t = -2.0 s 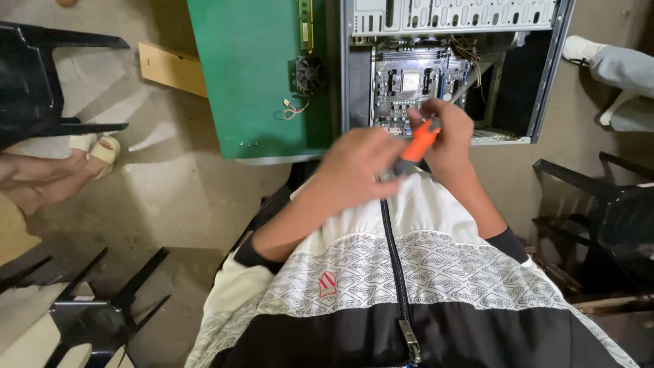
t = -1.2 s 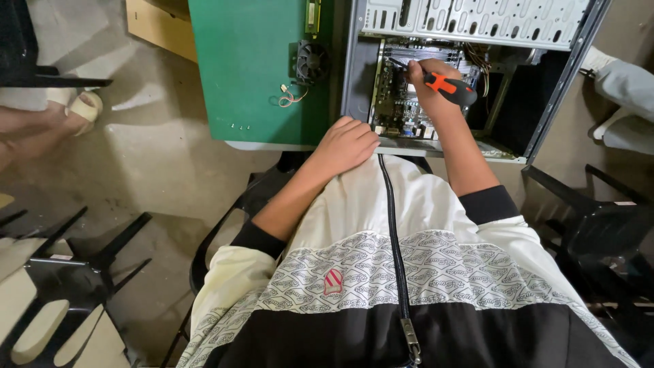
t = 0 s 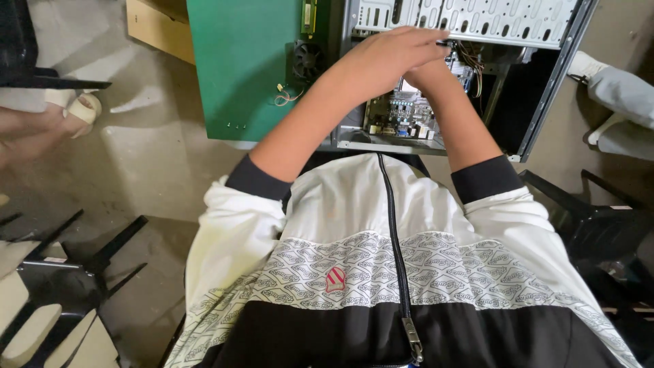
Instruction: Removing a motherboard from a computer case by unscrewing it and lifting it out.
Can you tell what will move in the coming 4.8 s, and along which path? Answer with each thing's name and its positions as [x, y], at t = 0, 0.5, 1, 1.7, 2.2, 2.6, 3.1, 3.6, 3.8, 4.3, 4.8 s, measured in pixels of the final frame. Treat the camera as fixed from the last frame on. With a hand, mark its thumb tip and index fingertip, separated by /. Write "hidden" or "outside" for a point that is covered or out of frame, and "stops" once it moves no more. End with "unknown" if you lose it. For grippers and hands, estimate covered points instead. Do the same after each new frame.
orange and black screwdriver: hidden hidden hidden [424, 59] [407, 69] [399, 63] [399, 61] [405, 61] [400, 64] stops
left hand: [387, 60]/[445, 53] [388, 49]/[432, 51] [407, 40]/[456, 27] [407, 58]/[446, 59] [419, 85]/[441, 54] [419, 80]/[422, 45] [411, 76]/[415, 48] [413, 80]/[422, 55] [419, 80]/[407, 54] [414, 88]/[419, 53] [409, 80]/[418, 49]
right hand: [390, 57]/[401, 79] [414, 92]/[420, 106] [411, 142]/[416, 149] [385, 68]/[387, 69] [391, 69]/[393, 58] [382, 64]/[383, 56] [386, 68]/[384, 60] [387, 69]/[387, 66] [383, 66]/[386, 64] [382, 66]/[390, 56] [382, 66]/[385, 53]

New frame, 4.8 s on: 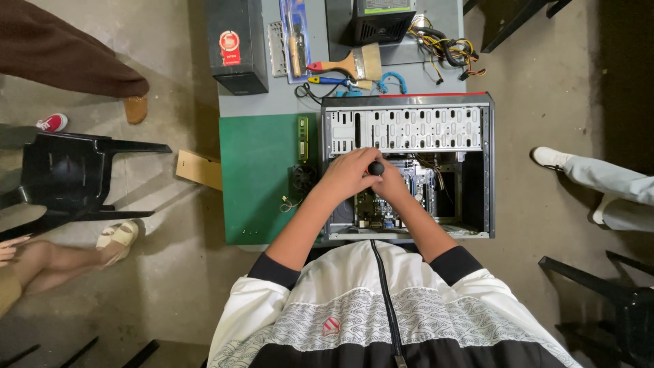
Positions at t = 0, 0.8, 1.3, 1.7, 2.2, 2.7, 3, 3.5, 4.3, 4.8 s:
orange and black screwdriver: [375, 169] [382, 171] [380, 165] [401, 171] [385, 165] [380, 161] [380, 161] [381, 161] [375, 157] [375, 156]
left hand: [380, 179]/[381, 159] [386, 177]/[392, 162] [348, 151]/[347, 161] [353, 177]/[351, 177] [377, 172]/[379, 154] [384, 170]/[388, 147] [383, 172]/[386, 149] [382, 171]/[385, 149] [384, 172]/[383, 143] [374, 166]/[383, 148]
right hand: [365, 174]/[367, 165] [359, 172]/[364, 164] [366, 173]/[368, 167] [384, 173]/[387, 168] [371, 173]/[374, 165] [368, 167]/[369, 163] [370, 168]/[371, 163] [370, 167]/[371, 163] [364, 170]/[365, 166] [367, 165]/[367, 161]

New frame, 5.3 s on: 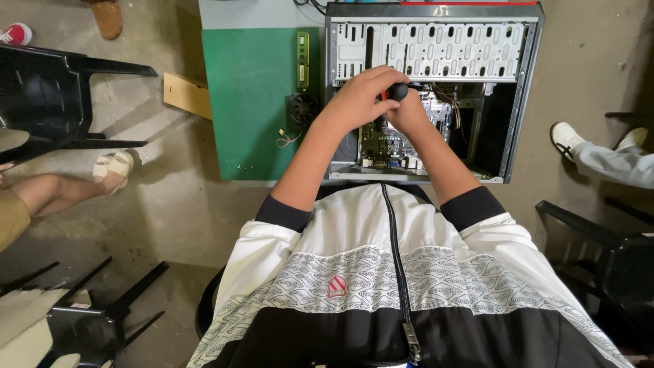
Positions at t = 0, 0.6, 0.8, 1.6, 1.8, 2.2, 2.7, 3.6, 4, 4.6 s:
orange and black screwdriver: [392, 93] [391, 94] [393, 93] [405, 99] [408, 100] [408, 100] [408, 99] [404, 93] stops
left hand: [394, 106]/[406, 84] [392, 105]/[403, 84] [397, 107]/[404, 83] [418, 116]/[434, 96] [412, 113]/[420, 93] [410, 113]/[433, 100] [415, 106]/[434, 89] [419, 102]/[418, 86] [414, 105]/[420, 79] [421, 108]/[421, 81]
right hand: [385, 103]/[385, 99] [385, 103]/[385, 100] [384, 101]/[383, 97] [392, 93]/[400, 93] [395, 91]/[403, 91] [395, 87]/[402, 85] [395, 89]/[402, 86] [397, 88]/[403, 82] [393, 95]/[398, 87] [393, 100]/[398, 92]

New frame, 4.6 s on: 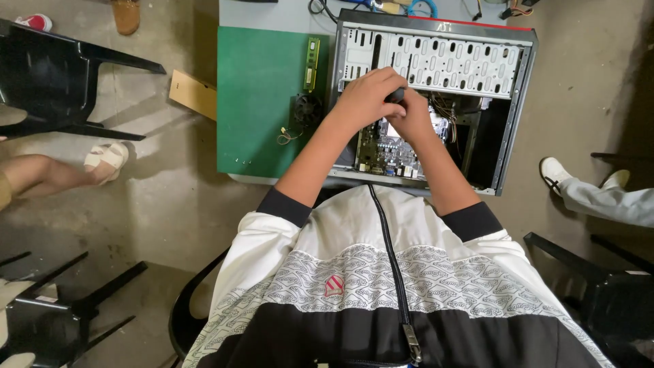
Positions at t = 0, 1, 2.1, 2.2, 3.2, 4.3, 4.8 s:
right hand: [382, 107]/[387, 100] [392, 109]/[393, 110] [395, 110]/[393, 108] [394, 110]/[394, 109] [391, 112]/[394, 114] [387, 106]/[395, 107] [388, 107]/[394, 107]

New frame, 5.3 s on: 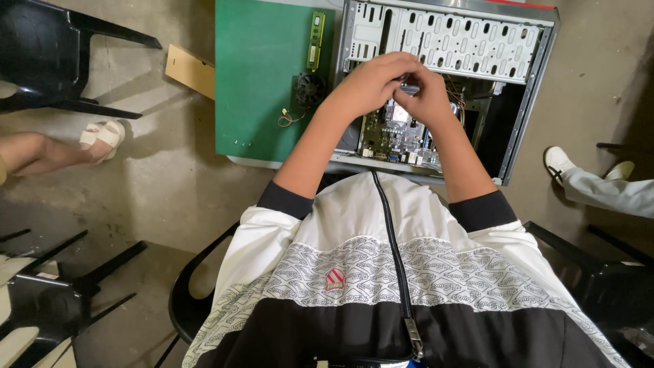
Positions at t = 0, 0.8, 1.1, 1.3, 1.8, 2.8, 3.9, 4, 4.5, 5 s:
orange and black screwdriver: [405, 79] [405, 78] [407, 77] [407, 78] [408, 78] [467, 86] [443, 102] [450, 104] [460, 107] [480, 110]
left hand: [395, 81]/[421, 69] [404, 85]/[415, 69] [409, 87]/[417, 69] [409, 86]/[416, 69] [409, 87]/[418, 67] [368, 112]/[364, 92] [259, 143]/[258, 142] [260, 141]/[259, 141] [263, 139]/[262, 139] [242, 143]/[238, 135]
right hand: [397, 89]/[395, 70] [397, 87]/[397, 82] [398, 89]/[399, 85] [398, 88]/[399, 84] [397, 87]/[399, 84] [478, 86]/[490, 60] [455, 97]/[463, 78] [462, 99]/[472, 81] [473, 102]/[485, 84] [491, 108]/[512, 87]

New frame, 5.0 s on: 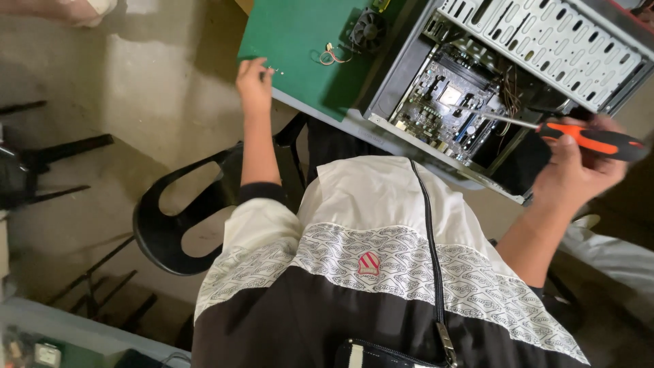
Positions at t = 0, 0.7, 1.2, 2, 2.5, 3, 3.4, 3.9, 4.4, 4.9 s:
orange and black screwdriver: [550, 130] [509, 148] [513, 168] [503, 174] [501, 174] [490, 177] [487, 177] [486, 171] [480, 175] [487, 170]
left hand: [269, 69]/[267, 58] [447, 80]/[451, 72] [456, 109]/[462, 106] [465, 134]/[472, 134] [467, 142]/[472, 143] [463, 164]/[469, 165] [460, 166]/[464, 166] [461, 158]/[464, 164] [452, 167]/[455, 166] [457, 164]/[466, 168]
right hand: [564, 132]/[596, 119] [507, 149]/[523, 150] [509, 169]/[521, 172] [498, 177]/[511, 175] [495, 178]/[509, 174] [496, 177]/[509, 174] [495, 180]/[508, 174] [492, 175]/[519, 163] [503, 188]/[511, 165] [513, 187]/[528, 163]

